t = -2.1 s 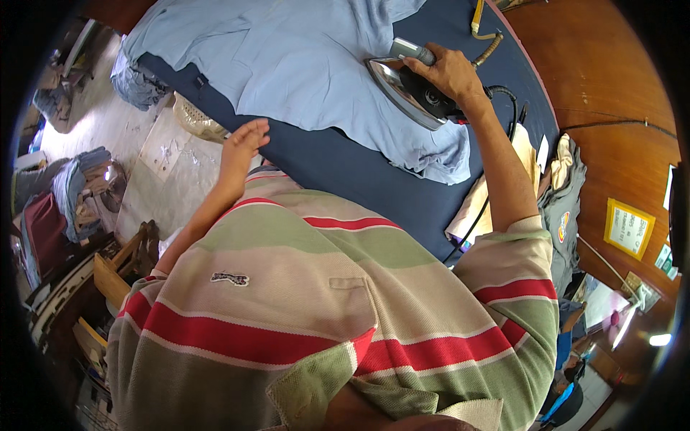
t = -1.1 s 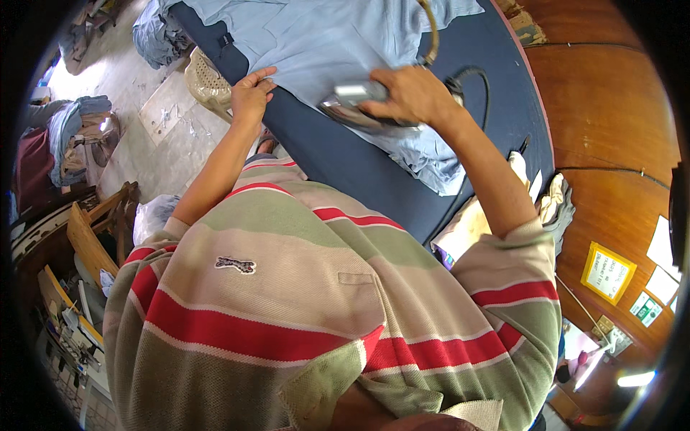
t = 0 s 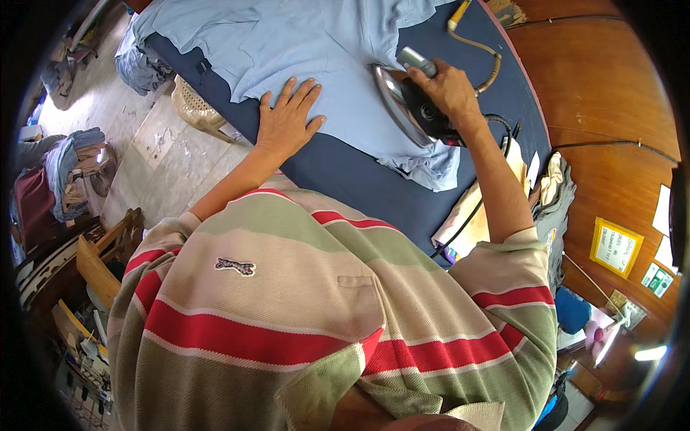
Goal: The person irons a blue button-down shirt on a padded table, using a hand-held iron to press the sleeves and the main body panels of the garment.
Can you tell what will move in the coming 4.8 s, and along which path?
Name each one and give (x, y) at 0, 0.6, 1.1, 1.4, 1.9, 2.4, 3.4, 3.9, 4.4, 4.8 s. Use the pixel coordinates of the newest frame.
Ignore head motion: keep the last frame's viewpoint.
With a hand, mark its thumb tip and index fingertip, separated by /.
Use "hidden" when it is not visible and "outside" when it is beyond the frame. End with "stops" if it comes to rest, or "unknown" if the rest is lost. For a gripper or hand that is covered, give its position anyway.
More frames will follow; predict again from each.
black and silver steam iron: (414, 102) (445, 107) (437, 116) (426, 90) (445, 135) (499, 204) stops
light blue button-down shirt: (296, 48) (296, 48) (296, 48) (296, 48) (301, 34) (298, 50) (259, 23) outside hidden (318, 41)
navy and orange hang tags: (202, 67) (202, 67) (202, 67) (202, 67) (202, 67) (218, 125) hidden hidden hidden hidden
left hand: (318, 118)/(316, 87) (309, 117)/(310, 85) (306, 120)/(308, 88) (307, 121)/(309, 88) (312, 133)/(316, 123) (272, 129)/(262, 131) (160, 90)/(189, 82) unknown
right hand: (410, 68)/(427, 70) (441, 81)/(454, 80) (434, 95)/(448, 96) (420, 63)/(436, 63) (456, 130)/(472, 107) (517, 190)/(526, 183) (407, 27)/(419, 31) (572, 106)/(562, 92) unknown

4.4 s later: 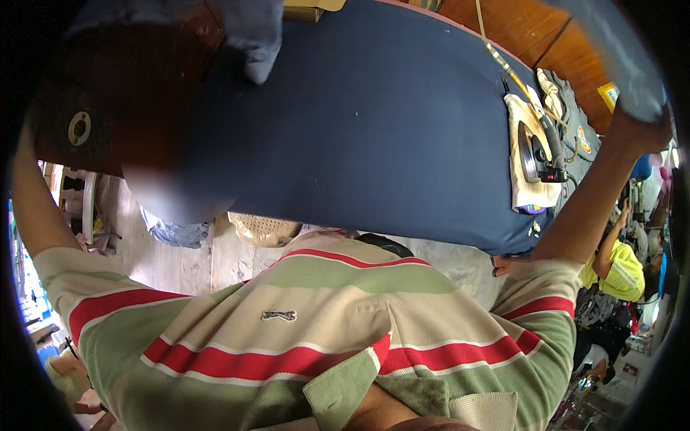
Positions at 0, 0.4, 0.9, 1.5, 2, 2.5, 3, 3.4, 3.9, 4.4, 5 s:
light blue button-down shirt: (250, 32) (349, 128) (357, 155) (347, 161) (347, 154) (355, 154) (357, 148) (370, 144) (375, 147) (379, 147) (371, 149)
navy and orange hang tags: hidden hidden (232, 104) (223, 126) (235, 130) (193, 140) (200, 138) stops

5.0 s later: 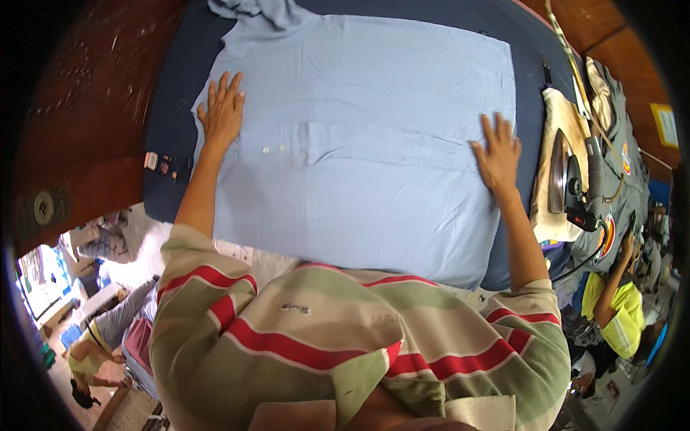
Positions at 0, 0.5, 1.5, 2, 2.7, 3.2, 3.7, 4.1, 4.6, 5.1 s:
black and silver steam iron: (569, 180) (570, 175) (348, 79) (275, 73) (338, 46) (278, 121) (214, 74) (202, 102) (194, 109) (191, 127)
light blue button-down shirt: (356, 145) (354, 140) (340, 149) (337, 151) (318, 153) (318, 153) (317, 148) (314, 148) (320, 156) (313, 149)
left hand: (240, 89)/(239, 69) (227, 80)/(217, 69) (223, 57)/(214, 57) (213, 79)/(206, 80) (328, 152)/(330, 133) (203, 104)/(189, 102) (199, 109)/(196, 111) (195, 113)/(192, 115) (201, 203)/(195, 208) (196, 211)/(193, 215)
right hand: (478, 132)/(491, 108) (582, 152)/(603, 148) (367, 54)/(366, 29) (270, 43)/(305, 27) (329, 14)/(350, 3) (278, 109)/(298, 81) (189, 60)/(212, 39) (188, 87)/(205, 63) (185, 101)/(200, 78) (179, 130)/(190, 103)

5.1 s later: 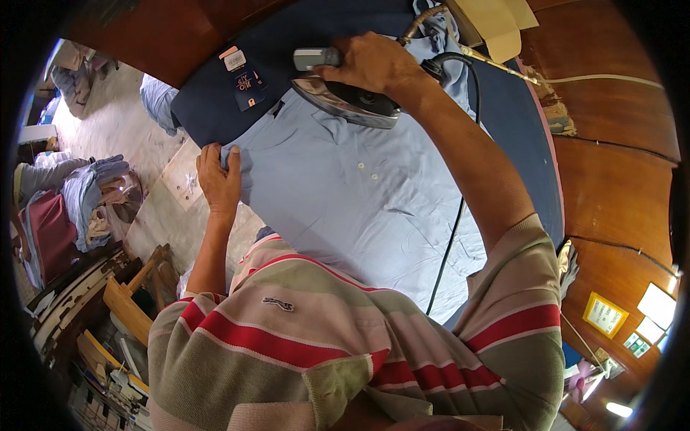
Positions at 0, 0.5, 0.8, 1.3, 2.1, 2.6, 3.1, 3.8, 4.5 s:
black and silver steam iron: (347, 95) (392, 125) (382, 125) (451, 197) (412, 110) (388, 76) (377, 101) (484, 155) (480, 137)
left hand: (232, 150)/(223, 149) (230, 146)/(223, 146) (227, 143)/(218, 136) (332, 126)/(337, 98) (361, 37)/(359, 30) (316, 57)/(306, 48) (310, 56)/(305, 51) (324, 47)/(329, 30) (445, 61)/(447, 58)
right hand: (317, 73)/(338, 57) (376, 107)/(393, 87) (358, 108)/(377, 87) (446, 192)/(457, 173) (406, 77)/(422, 74) (372, 30)/(393, 34) (357, 65)/(379, 63) (488, 119)/(494, 122) (488, 103)/(495, 109)

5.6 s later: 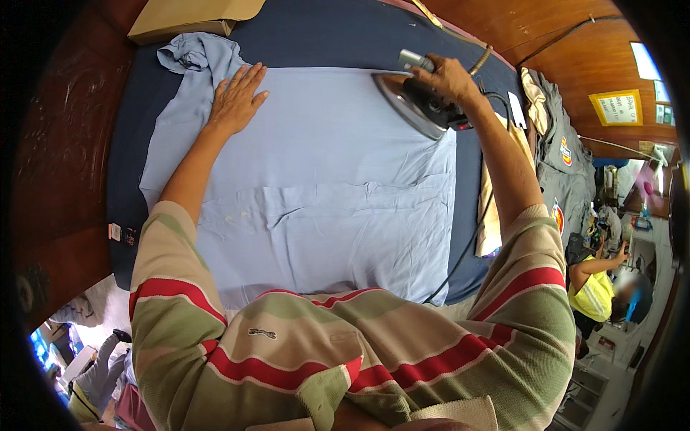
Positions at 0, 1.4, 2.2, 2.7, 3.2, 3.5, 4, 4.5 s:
black and silver steam iron: (420, 101) (430, 136) (396, 177) (431, 170) (308, 178) (396, 164) (443, 110) (431, 96)
left hand: (263, 93)/(263, 67) (407, 216)/(418, 189) (441, 239)/(448, 218) (293, 200)/(294, 192) (295, 215)/(296, 212) (293, 212)/(293, 209) (293, 218)/(293, 213) (294, 220)/(295, 215)
right hand: (413, 70)/(423, 63) (423, 107)/(431, 97) (377, 181)/(378, 151) (434, 177)/(431, 152) (270, 183)/(281, 150) (380, 160)/(387, 132) (436, 85)/(444, 75) (419, 69)/(426, 59)

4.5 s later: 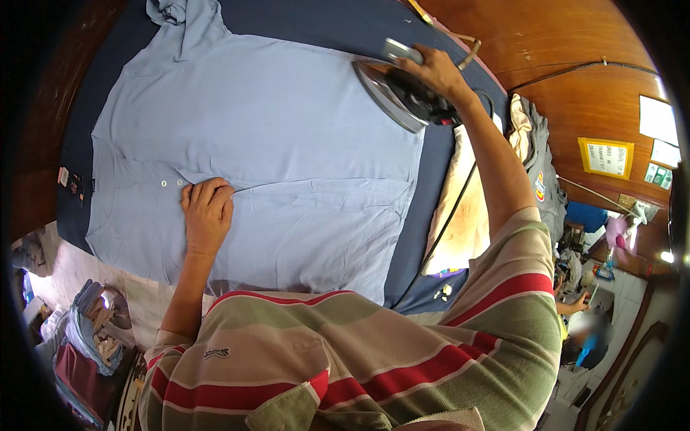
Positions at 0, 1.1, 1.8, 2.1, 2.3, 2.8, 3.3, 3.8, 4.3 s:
black and silver steam iron: (403, 92) (349, 114) (427, 116) (439, 111) (394, 115) (167, 116) (150, 127) (123, 135) (107, 184)
left hand: (226, 195)/(228, 191) (217, 33)/(212, 23) (222, 31)/(219, 21) (226, 38)/(228, 21) (229, 34)/(227, 25) (119, 99)/(114, 100) (103, 115)/(100, 107) (105, 225)/(100, 227) (98, 227)/(95, 228)
right hand: (396, 60)/(409, 53) (340, 100)/(357, 83) (428, 78)/(441, 81) (437, 72)/(448, 73) (385, 88)/(397, 78) (137, 113)/(155, 81) (124, 125)/(129, 99) (92, 139)/(107, 104) (92, 193)/(88, 164)

